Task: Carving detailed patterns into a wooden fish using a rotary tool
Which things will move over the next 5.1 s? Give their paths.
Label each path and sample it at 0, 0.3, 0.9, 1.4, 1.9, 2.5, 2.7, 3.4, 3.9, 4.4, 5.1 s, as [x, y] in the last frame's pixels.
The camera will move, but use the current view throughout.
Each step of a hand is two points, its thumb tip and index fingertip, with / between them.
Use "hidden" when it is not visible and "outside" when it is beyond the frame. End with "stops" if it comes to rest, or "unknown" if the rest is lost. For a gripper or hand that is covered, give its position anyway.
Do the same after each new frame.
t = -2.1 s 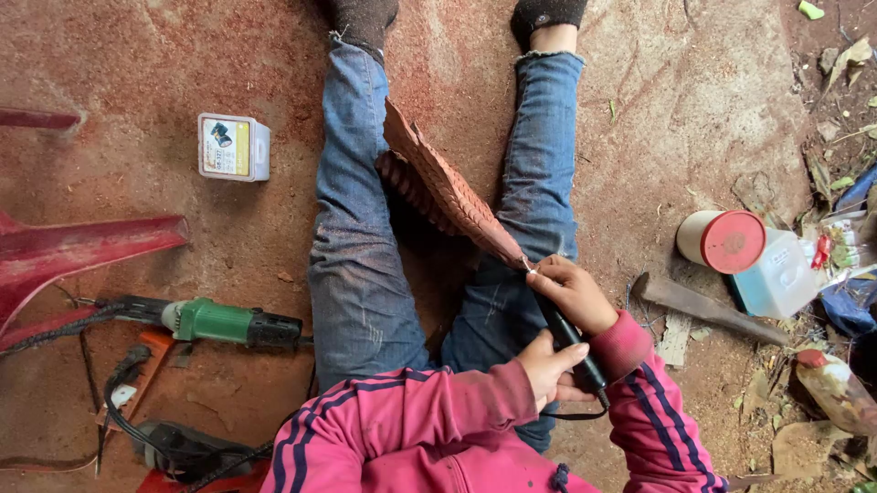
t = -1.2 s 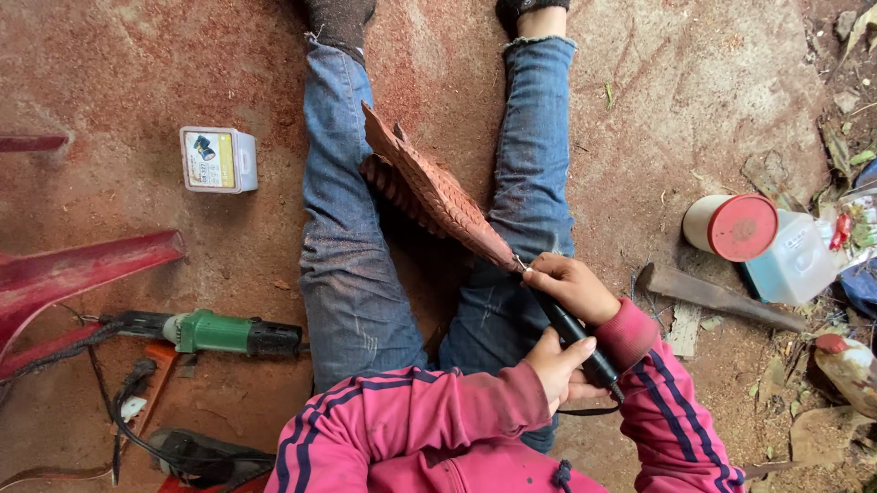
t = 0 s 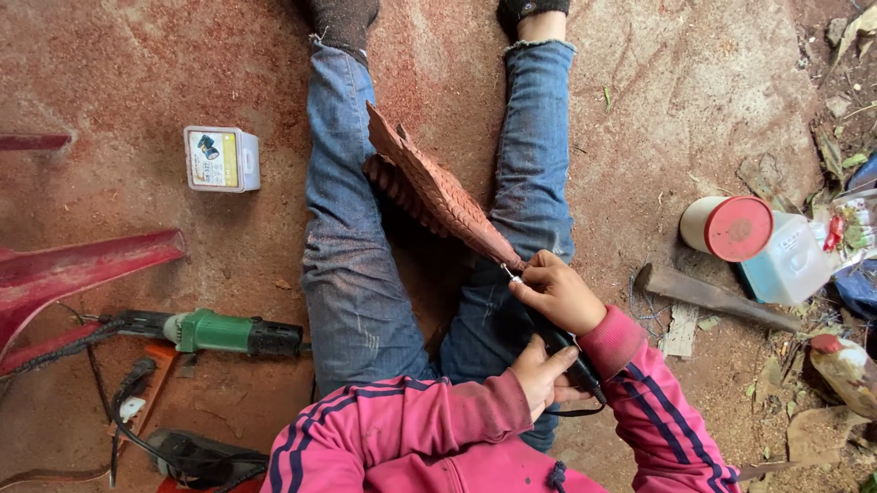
black rotary carving tool: [556, 338] [555, 337] [558, 340] [569, 330] [571, 329] [568, 331] [558, 338] [458, 299] stops
left hand: [571, 352]/[571, 335] [569, 350]/[569, 332] [573, 354]/[571, 337] [585, 342]/[584, 329] [585, 337]/[582, 328] [581, 339]/[578, 326] [572, 351]/[569, 338] [458, 315]/[452, 295] [463, 313]/[454, 289] stops
right hand: [515, 288]/[525, 294] [516, 287]/[525, 292] [521, 287]/[525, 289] [528, 276]/[532, 287] [526, 274]/[528, 285] [523, 275]/[529, 283] [514, 289]/[517, 291] [471, 275]/[467, 277] stops

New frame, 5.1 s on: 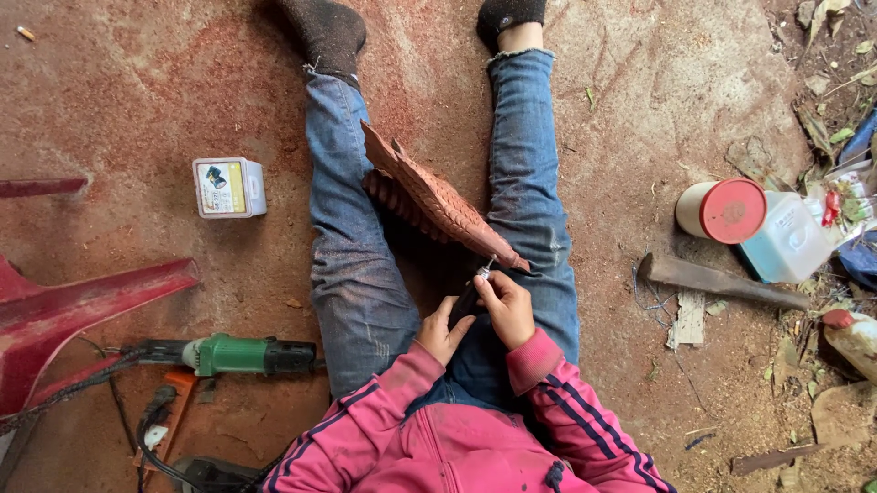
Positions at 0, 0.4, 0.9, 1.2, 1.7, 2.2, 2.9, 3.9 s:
carved wooden fish: [437, 201] [437, 201] [437, 201] [437, 201] [437, 201] [437, 201] [429, 218] [441, 216]
black rotary carving tool: [465, 303] [466, 302] [466, 303] [466, 304] [464, 303] [434, 300] [375, 314] [364, 323]
left hand: [469, 318]/[460, 296] [471, 319]/[462, 295] [470, 319]/[463, 296] [472, 319]/[463, 296] [469, 319]/[460, 296] [437, 320]/[441, 317] [383, 330]/[391, 320] [372, 338]/[380, 331]
right hand: [476, 280]/[474, 282] [478, 281]/[477, 282] [479, 281]/[477, 284] [480, 281]/[478, 284] [473, 280]/[472, 283] [505, 275]/[511, 268] [454, 307]/[470, 272] [462, 301]/[472, 265]

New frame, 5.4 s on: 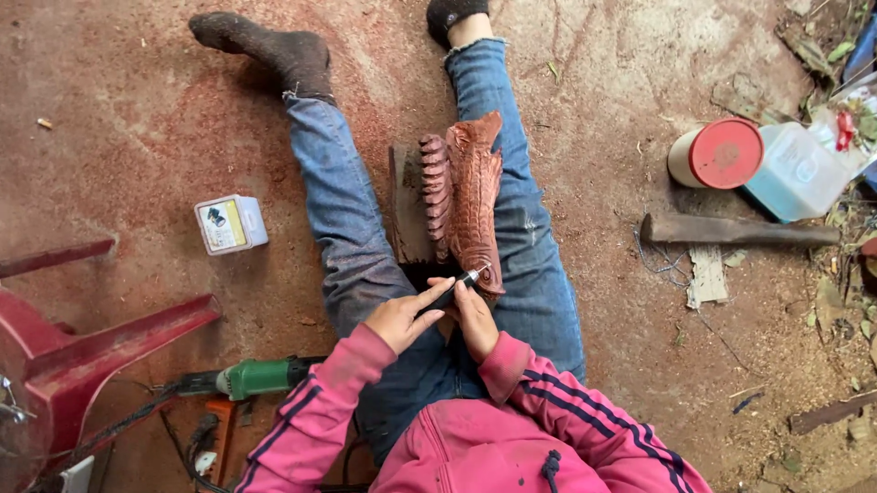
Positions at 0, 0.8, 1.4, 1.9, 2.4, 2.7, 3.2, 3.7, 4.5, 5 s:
left hand: [438, 314]/[448, 282] [441, 313]/[450, 278] [442, 315]/[448, 281] [445, 320]/[448, 284] [446, 322]/[447, 286] [452, 317]/[454, 283] [451, 318]/[455, 284] [448, 324]/[442, 291] stops
right hand: [459, 282]/[438, 282] [458, 278]/[436, 275] [459, 280]/[435, 276] [458, 282]/[436, 282] [458, 282]/[436, 285] [464, 280]/[439, 282] [465, 279]/[439, 283] [445, 284]/[434, 296] stops

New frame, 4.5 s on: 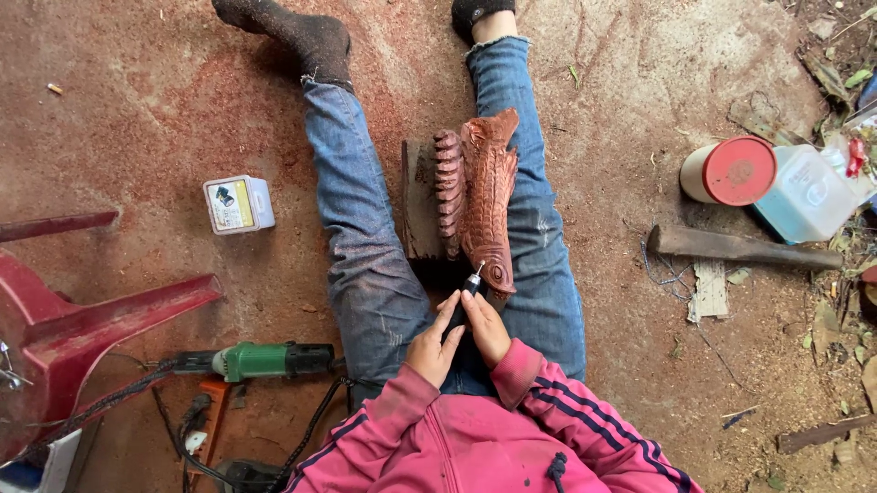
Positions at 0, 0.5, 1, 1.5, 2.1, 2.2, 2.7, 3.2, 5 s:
black rotary carving tool: [459, 308] [457, 311] [459, 311] [458, 313] [460, 314] [458, 313] [458, 311] [456, 307] [455, 286]
left hand: [461, 331]/[458, 295] [460, 332]/[458, 297] [461, 333]/[459, 298] [459, 334]/[458, 301] [460, 336]/[459, 301] [457, 336]/[456, 302] [462, 330]/[458, 296] [459, 327]/[455, 295] [458, 303]/[452, 268]

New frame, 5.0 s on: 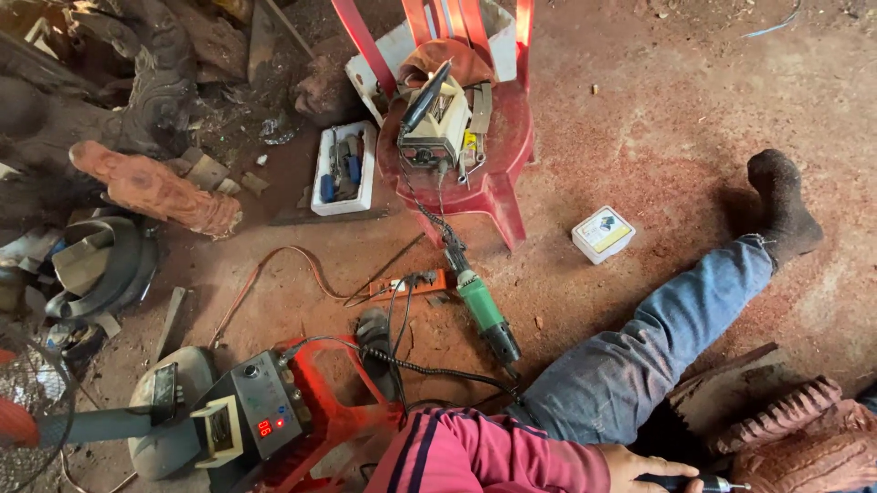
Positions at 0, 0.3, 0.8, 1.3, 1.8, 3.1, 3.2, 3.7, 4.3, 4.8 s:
black rotary carving tool: [674, 483] [675, 483] [676, 484] [670, 487] outside outside outside outside outside outside
left hand: outside/[689, 472] [660, 492]/[691, 472] outside/[693, 474] outside/[685, 475] outside outside/[637, 487] outside outside outside outside

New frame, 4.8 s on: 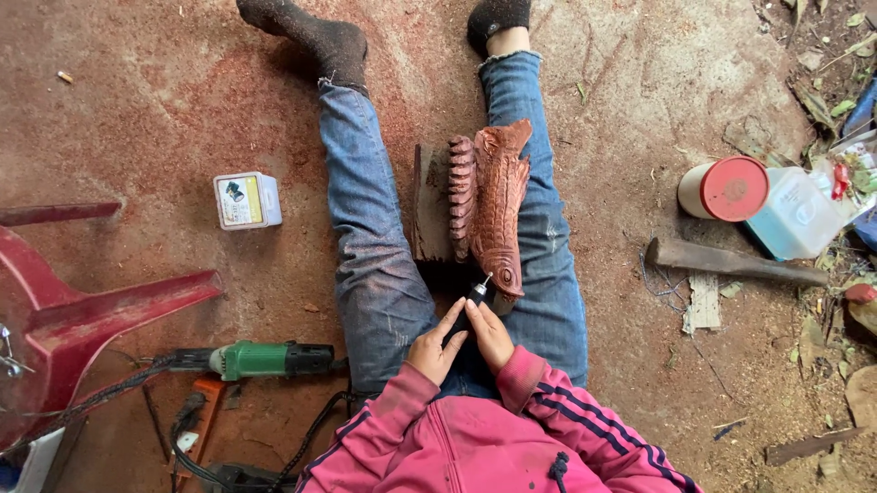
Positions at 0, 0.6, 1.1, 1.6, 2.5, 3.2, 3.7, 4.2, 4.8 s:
carved wooden fish: [495, 203] [495, 203] [495, 203] [495, 203] [495, 203] [495, 203] [495, 203] [502, 198] [433, 223]
black rotary carving tool: [463, 315] [465, 313] [469, 315] [475, 315] [479, 312] [479, 313] [430, 310] [419, 316] [395, 325]
left hand: [464, 335]/[463, 302] [463, 335]/[465, 303] [466, 338]/[468, 303] [471, 340]/[470, 301] [481, 341]/[478, 297] [479, 341]/[474, 301] [436, 342]/[415, 304] [428, 346]/[405, 308] [406, 352]/[381, 317]
right hand: [469, 304]/[457, 303] [471, 303]/[457, 303] [469, 304]/[455, 303] [474, 300]/[457, 304] [489, 294]/[473, 304] [486, 296]/[472, 308] [515, 302]/[515, 297] [497, 272]/[514, 242] [452, 297]/[466, 250]

